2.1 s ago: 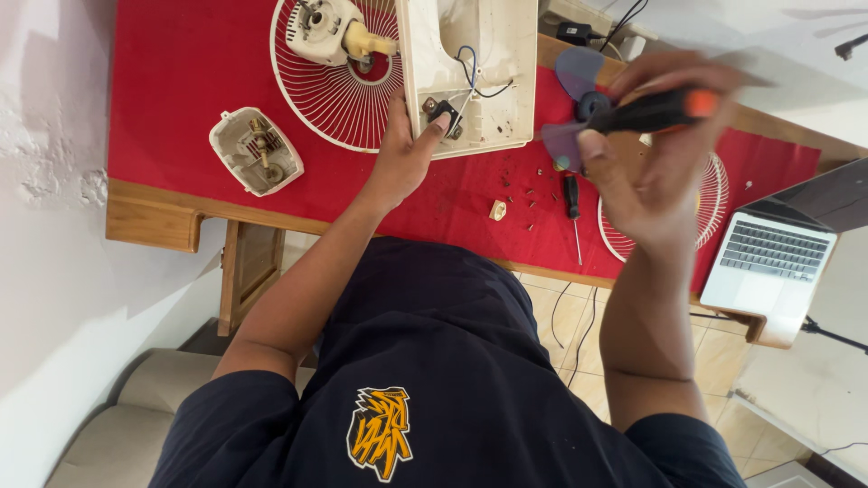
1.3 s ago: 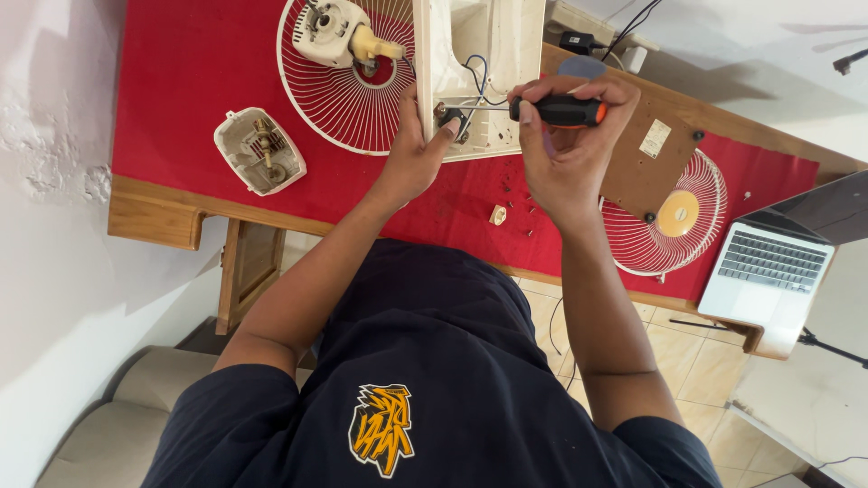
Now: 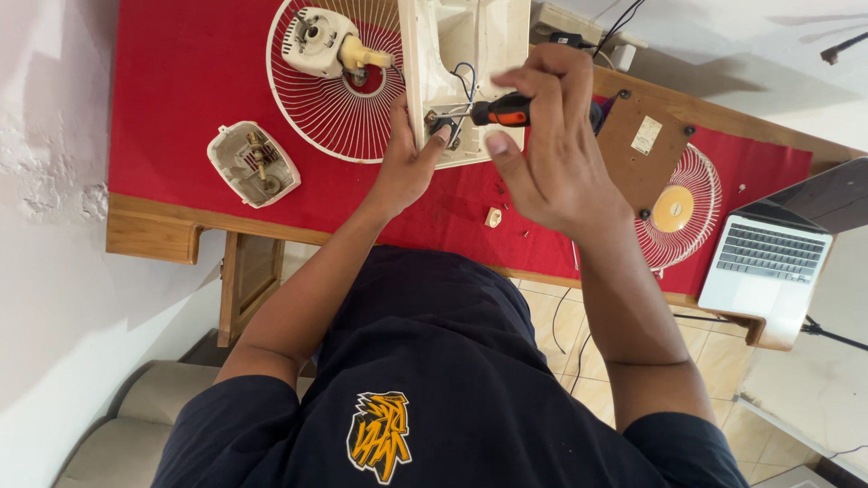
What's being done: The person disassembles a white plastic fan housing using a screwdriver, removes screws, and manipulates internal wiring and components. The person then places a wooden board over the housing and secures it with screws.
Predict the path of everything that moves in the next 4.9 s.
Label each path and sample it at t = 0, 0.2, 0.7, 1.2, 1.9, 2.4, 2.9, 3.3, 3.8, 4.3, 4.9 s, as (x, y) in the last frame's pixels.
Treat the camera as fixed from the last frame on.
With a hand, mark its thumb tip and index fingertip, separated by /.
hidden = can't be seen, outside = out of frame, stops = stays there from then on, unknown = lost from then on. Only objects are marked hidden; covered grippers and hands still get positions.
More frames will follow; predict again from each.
black and orange screwdriver: (488, 113) (486, 114) (480, 109) (480, 123) (474, 125) (479, 121) (490, 117) (489, 116) (488, 119) (487, 112) (485, 113)
right hand: (490, 126)/(505, 83) (494, 131)/(507, 81) (488, 118)/(507, 95) (488, 128)/(493, 104) (493, 151)/(477, 111) (477, 132)/(487, 92) (498, 132)/(545, 108) (506, 138)/(530, 100) (501, 142)/(524, 94) (486, 104)/(539, 94) (482, 100)/(530, 81)

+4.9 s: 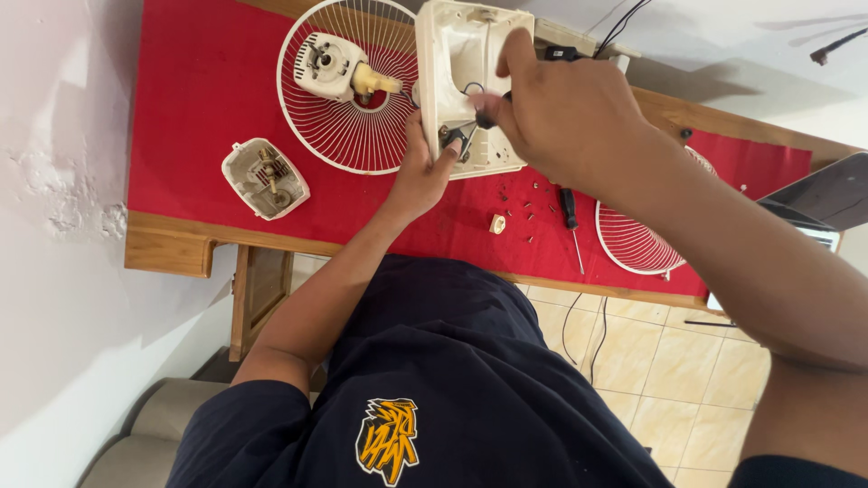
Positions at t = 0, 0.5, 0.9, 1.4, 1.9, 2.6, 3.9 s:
right hand: (483, 106)/(529, 87) (495, 116)/(546, 109) (504, 138)/(522, 93) (492, 115)/(516, 67) (488, 114)/(540, 116) (495, 104)/(531, 113) (485, 110)/(536, 104)

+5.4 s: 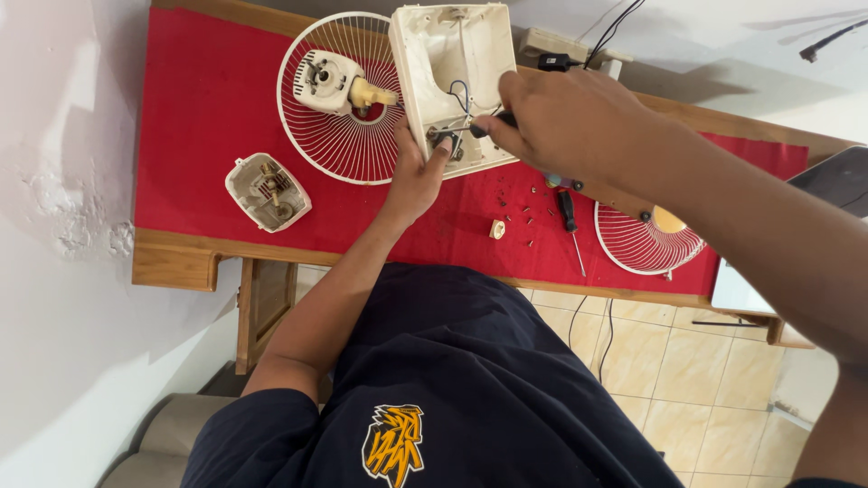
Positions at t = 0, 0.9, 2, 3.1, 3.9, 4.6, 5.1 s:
right hand: (482, 128)/(525, 111) (475, 116)/(500, 102) (486, 137)/(501, 104) (484, 129)/(519, 109) (477, 126)/(518, 120) (481, 126)/(510, 123) (488, 145)/(498, 116)

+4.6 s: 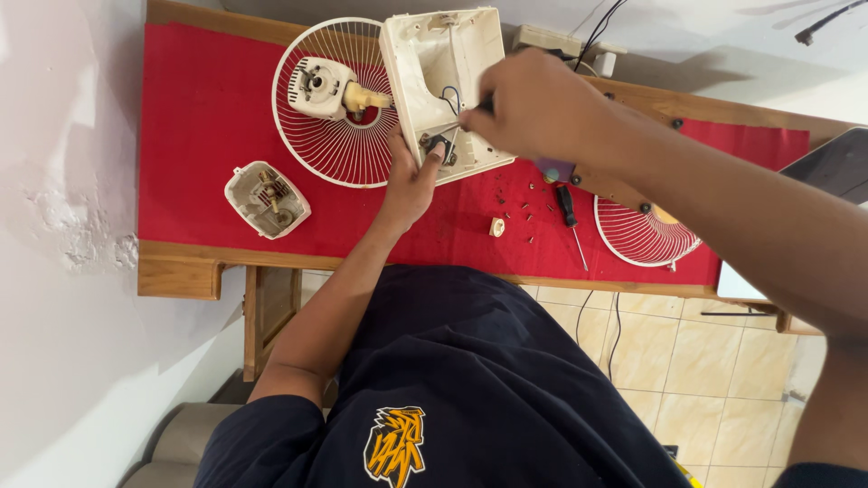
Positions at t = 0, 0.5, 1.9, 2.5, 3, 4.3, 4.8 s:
white plastic fan base housing: (448, 94) (450, 93) (438, 105) (447, 113) (441, 109) (421, 100) (440, 106)
black and orange screwdriver: (477, 113) (470, 128) (550, 219) (547, 227) (547, 227) (547, 227) hidden
brown board with rubber feet: (618, 190) (618, 190) (618, 190) (636, 135) (657, 130) (492, 69) (445, 91)
left hand: (439, 145)/(419, 122) (441, 146)/(423, 122) (428, 153)/(409, 126) (421, 159)/(407, 133) (406, 149)/(402, 130) (390, 139)/(394, 120) (387, 142)/(398, 128)
right hand: (466, 123)/(495, 118) (474, 141)/(483, 112) (550, 229)/(562, 217) (637, 173)/(680, 175) (686, 160)/(685, 160) (537, 121)/(539, 113) (496, 131)/(499, 121)

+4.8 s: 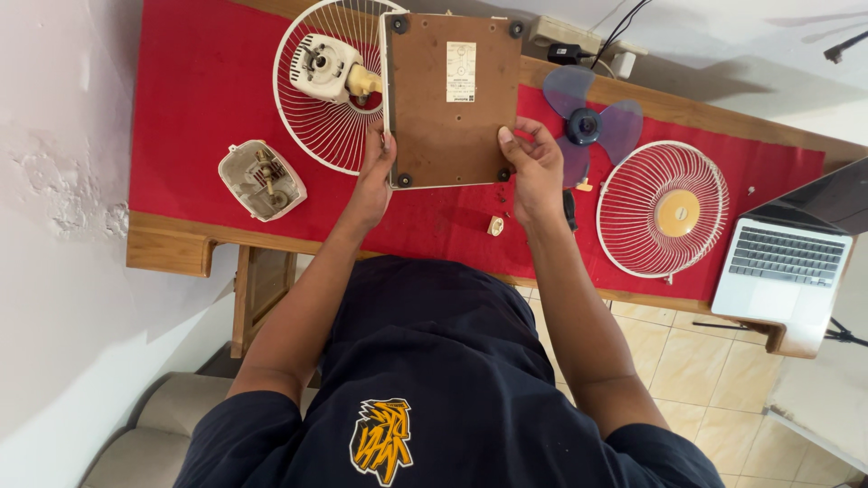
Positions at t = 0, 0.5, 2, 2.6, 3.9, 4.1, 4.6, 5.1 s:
white plastic fan base housing: (448, 100) (446, 101) (447, 104) (450, 104) (444, 101) (442, 99) (443, 106) (444, 139)
brown board with rubber feet: (453, 102) (450, 103) (451, 106) (452, 104) (448, 103) (446, 100) (445, 108) (442, 146)
left hand: (388, 134)/(401, 119) (381, 136)/(401, 122) (382, 139)/(402, 132) (383, 138)/(403, 130) (390, 136)/(402, 130) (403, 139)/(402, 127) (400, 131)/(398, 116) (403, 145)/(385, 117)
right hand: (504, 133)/(509, 122) (499, 133)/(505, 123) (500, 134)/(505, 130) (502, 133)/(507, 129) (494, 130)/(507, 121) (487, 128)/(508, 115) (482, 136)/(511, 104) (481, 134)/(495, 105)

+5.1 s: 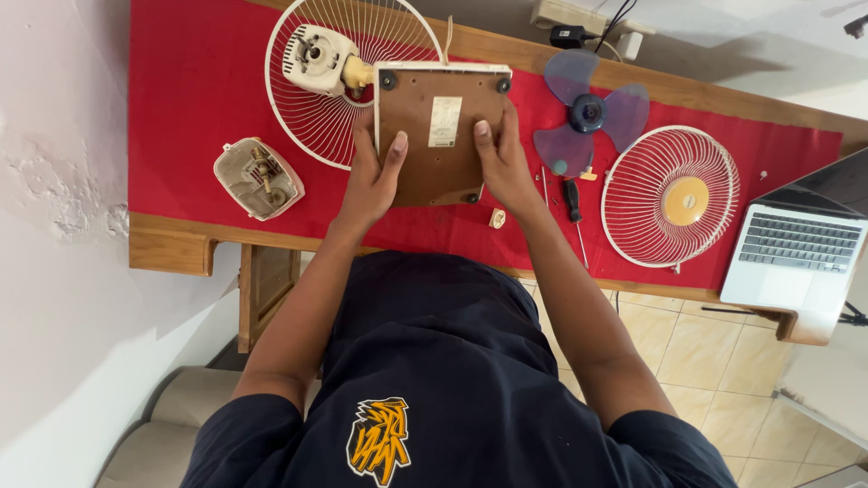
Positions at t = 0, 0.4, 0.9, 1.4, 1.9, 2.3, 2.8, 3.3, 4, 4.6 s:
white plastic fan base housing: (442, 130) (436, 124) (431, 144) (427, 143) (428, 128) (429, 122) (437, 113) (447, 100) stops
brown board with rubber feet: (441, 137) (439, 149) (430, 152) (427, 148) (428, 133) (429, 124) (437, 111) (448, 100) stops
left hand: (400, 137)/(381, 108) (417, 140)/(372, 86) (411, 124)/(376, 73) (424, 128)/(383, 67) (412, 125)/(369, 80) (413, 125)/(375, 76) (415, 98)/(389, 64) (425, 106)/(409, 81) stops
right hand: (480, 124)/(495, 93) (466, 136)/(510, 84) (477, 110)/(502, 71) (481, 92)/(500, 69) (477, 71)/(496, 37) (470, 70)/(499, 31) (468, 136)/(484, 91) (480, 116)/(493, 75) (544, 223)/(558, 212) (531, 195)/(538, 191)

